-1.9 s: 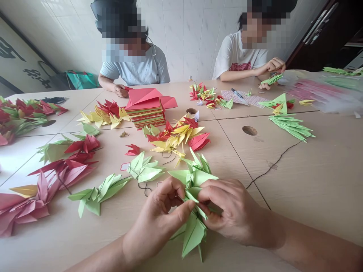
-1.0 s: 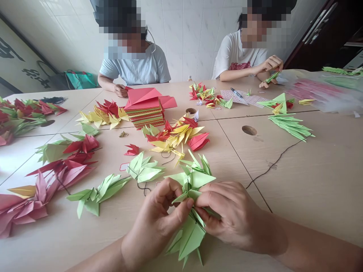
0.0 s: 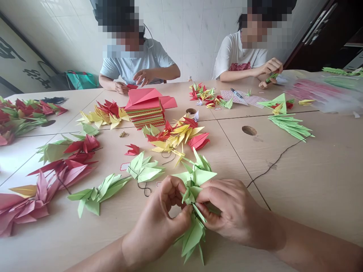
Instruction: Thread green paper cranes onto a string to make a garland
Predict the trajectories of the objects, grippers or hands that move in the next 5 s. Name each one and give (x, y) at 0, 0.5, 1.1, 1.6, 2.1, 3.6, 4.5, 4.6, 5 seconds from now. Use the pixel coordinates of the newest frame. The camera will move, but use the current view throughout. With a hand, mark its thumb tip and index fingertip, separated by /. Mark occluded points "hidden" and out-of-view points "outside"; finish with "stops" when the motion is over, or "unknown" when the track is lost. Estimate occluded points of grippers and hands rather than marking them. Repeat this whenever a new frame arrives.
left hand: (191, 208)/(185, 199) (193, 203)/(185, 200) (198, 196)/(182, 202) (195, 204)/(185, 197) (191, 205)/(184, 199) (195, 201)/(186, 198) (194, 206)/(187, 203) stops

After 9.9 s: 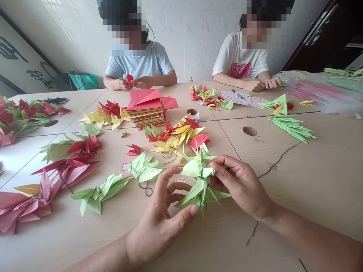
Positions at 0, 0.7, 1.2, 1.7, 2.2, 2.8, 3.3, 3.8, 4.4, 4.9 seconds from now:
bunch of green paper cranes on black string: (201, 180) (194, 186) (193, 187) (194, 190) (194, 193) stops
left hand: (196, 203)/(182, 171) (184, 185)/(182, 187) (190, 191)/(188, 187) (194, 196)/(187, 188) (197, 202)/(195, 189) (188, 205)/(191, 198) (189, 204)/(190, 198) (194, 196)/(191, 197) (191, 198)/(187, 198) (191, 199)/(188, 199)
right hand: (210, 164)/(210, 175) (199, 185)/(194, 160) (198, 185)/(198, 189) (195, 192)/(199, 195) (195, 194)/(198, 199) (195, 198)/(196, 202) stops

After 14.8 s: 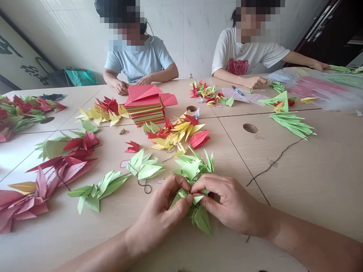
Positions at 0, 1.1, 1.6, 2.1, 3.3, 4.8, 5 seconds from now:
left hand: (192, 192)/(190, 194) (196, 198)/(191, 190) (193, 201)/(190, 190) (195, 204)/(191, 190) (191, 205)/(192, 192) (192, 214)/(194, 204) (189, 216)/(192, 204)
right hand: (196, 193)/(193, 200) (196, 193)/(193, 195) (197, 197)/(197, 201) (202, 194)/(201, 203) (204, 195)/(203, 202) (204, 198)/(192, 201) (204, 196)/(196, 202)

